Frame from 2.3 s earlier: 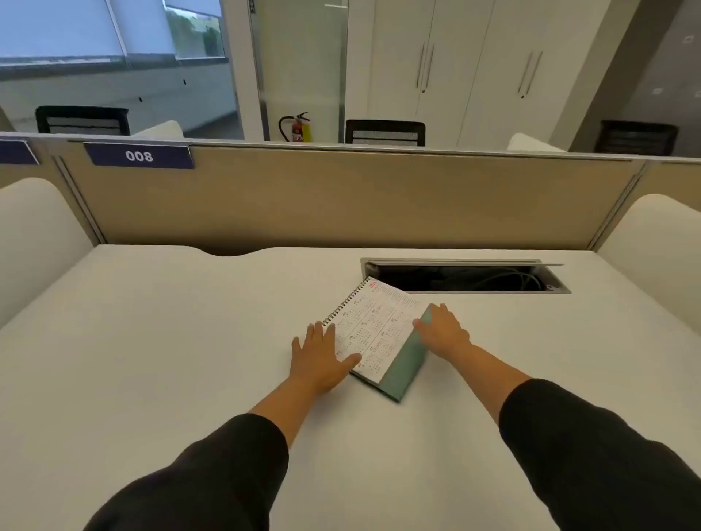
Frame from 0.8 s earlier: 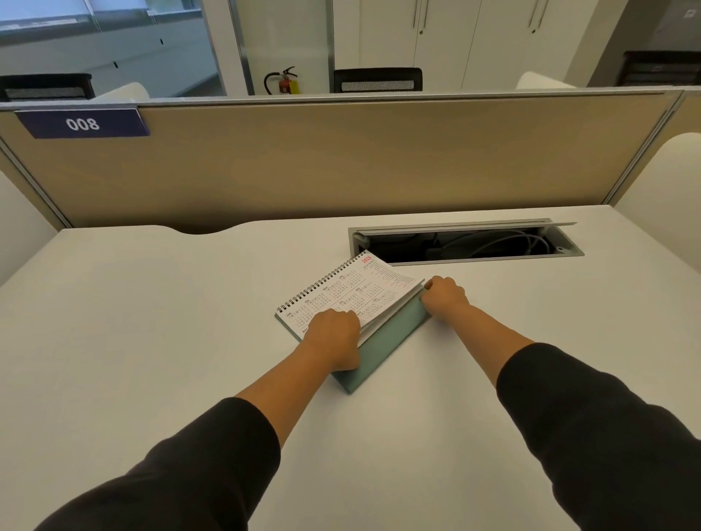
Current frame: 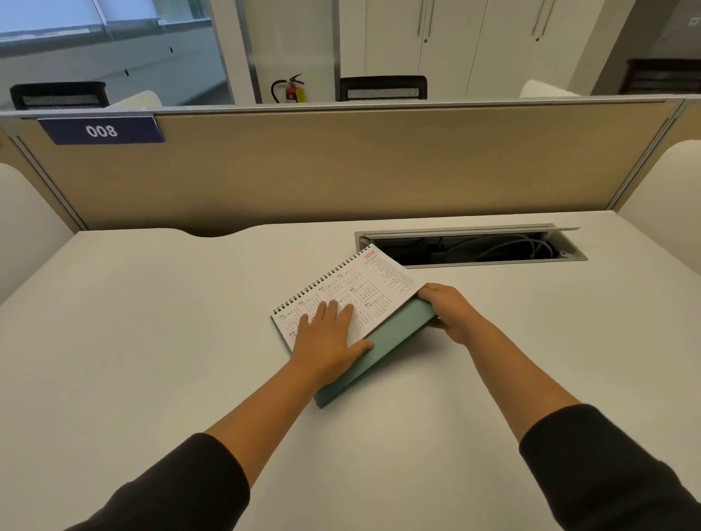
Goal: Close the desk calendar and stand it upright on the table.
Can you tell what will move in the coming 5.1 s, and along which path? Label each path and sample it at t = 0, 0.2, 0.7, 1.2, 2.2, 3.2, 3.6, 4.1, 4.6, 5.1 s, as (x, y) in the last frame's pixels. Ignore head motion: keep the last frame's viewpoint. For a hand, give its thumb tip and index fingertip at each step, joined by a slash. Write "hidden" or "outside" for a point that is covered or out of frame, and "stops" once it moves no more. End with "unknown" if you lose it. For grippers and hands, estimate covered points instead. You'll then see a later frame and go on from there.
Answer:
spiral-bound desk calendar: (355, 321) (348, 315) (346, 305) (332, 322) (340, 265) (263, 258) (267, 249) (276, 261) (272, 261) (262, 253)
left hand: (370, 337)/(350, 302) (353, 331)/(342, 279) (292, 276)/(296, 260) (246, 237)/(248, 266) (298, 254)/(258, 213) (195, 235)/(166, 214) (198, 266)/(179, 243) (186, 270)/(185, 254) (190, 257)/(187, 266) (198, 239)/(190, 239)
right hand: (415, 289)/(407, 292) (412, 289)/(408, 300) (423, 275)/(411, 295) (441, 285)/(421, 296) (370, 267)/(368, 266) (341, 242)/(343, 235) (341, 239)/(352, 233) (347, 250)/(358, 244) (340, 238)/(353, 223) (324, 209)/(334, 214)

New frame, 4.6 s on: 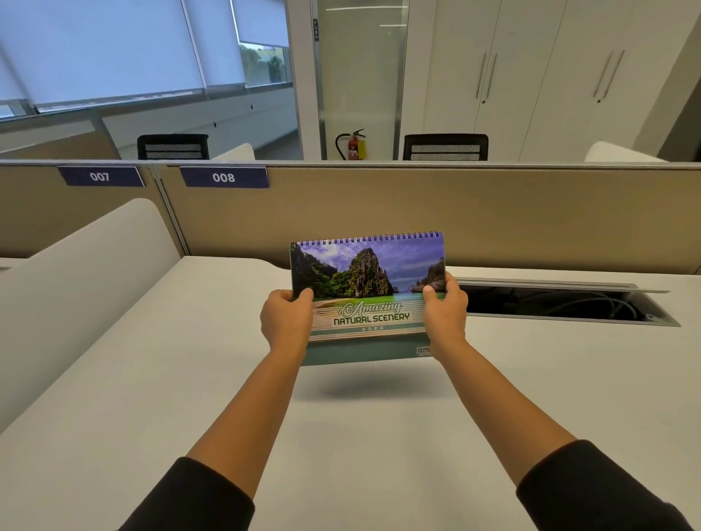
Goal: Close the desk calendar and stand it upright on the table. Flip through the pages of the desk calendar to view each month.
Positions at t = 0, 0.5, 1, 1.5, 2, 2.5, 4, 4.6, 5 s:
spiral-bound desk calendar: (368, 298) (359, 290) (347, 280) (350, 283) (350, 284) (348, 280) (349, 280) (355, 281) (349, 275)
left hand: (303, 288)/(296, 295) (310, 273)/(301, 272) (290, 261)/(299, 267) (287, 293)/(284, 298) (296, 303)/(299, 302) (298, 298)/(299, 299) (295, 314)/(290, 302) (280, 301)/(263, 276) (300, 233)/(292, 229)
right hand: (431, 282)/(441, 269) (418, 255)/(423, 260) (400, 251)/(394, 259) (402, 268)/(393, 276) (398, 292)/(401, 290) (395, 288)/(398, 289) (413, 305)/(405, 290) (462, 265)/(425, 280) (475, 214)/(427, 215)

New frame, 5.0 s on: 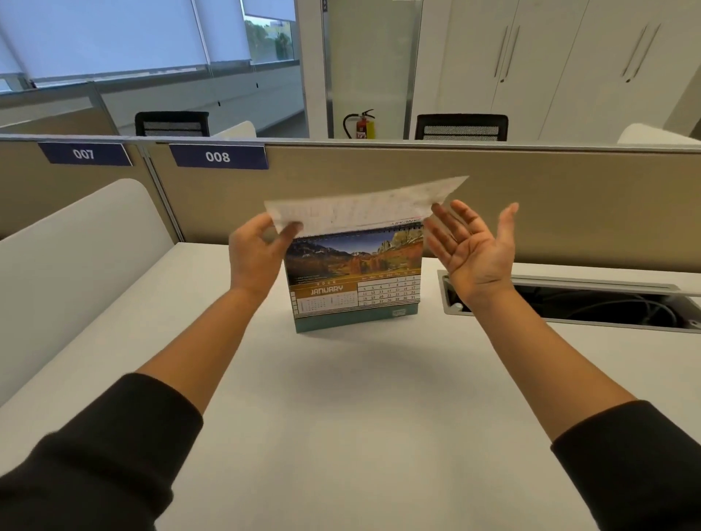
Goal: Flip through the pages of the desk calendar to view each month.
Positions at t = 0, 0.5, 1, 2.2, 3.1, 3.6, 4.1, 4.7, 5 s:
left hand: (298, 222)/(290, 217) (287, 207)/(260, 197) (278, 276)/(290, 283) (270, 290)/(291, 293) (283, 299)/(290, 297) (304, 312)/(300, 320) (296, 313)/(295, 309) (294, 284)/(281, 271) (245, 192)/(293, 188)
right hand: (509, 204)/(449, 204) (430, 285)/(433, 277) (420, 295)/(418, 281) (432, 286)/(428, 297) (400, 202)/(385, 205) (446, 262)/(439, 260) (435, 276)/(433, 268) (469, 278)/(447, 278) (465, 280)/(440, 281)

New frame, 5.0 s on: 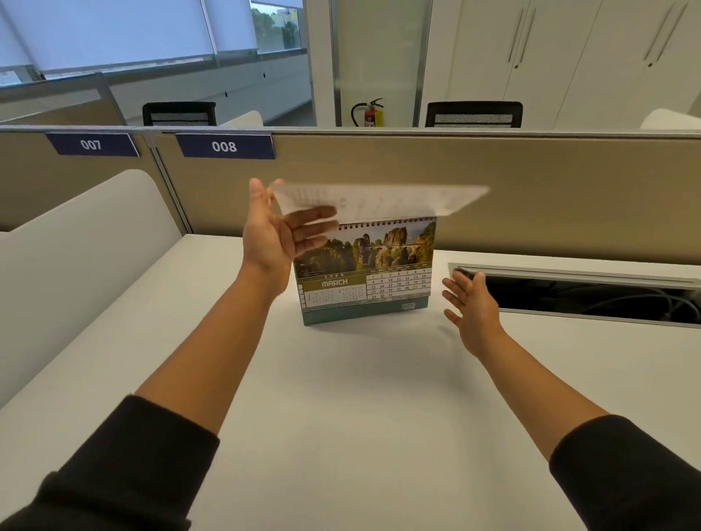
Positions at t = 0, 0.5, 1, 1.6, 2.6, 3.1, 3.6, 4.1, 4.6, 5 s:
left hand: (251, 180)/(301, 176) (273, 189)/(287, 188) (297, 288)/(304, 285) (297, 295)/(297, 287) (272, 291)/(305, 294) (304, 300)/(308, 302) (305, 275)/(309, 285) (308, 274)/(309, 289) (291, 267)/(314, 284) (269, 266)/(318, 274)
right hand: (479, 273)/(452, 274) (445, 274)/(438, 277) (436, 293)/(435, 273) (431, 290)/(436, 289) (461, 185)/(408, 197) (442, 188)/(408, 199) (471, 254)/(457, 254) (438, 279)/(441, 276) (456, 247)/(445, 257) (474, 163)/(441, 166)

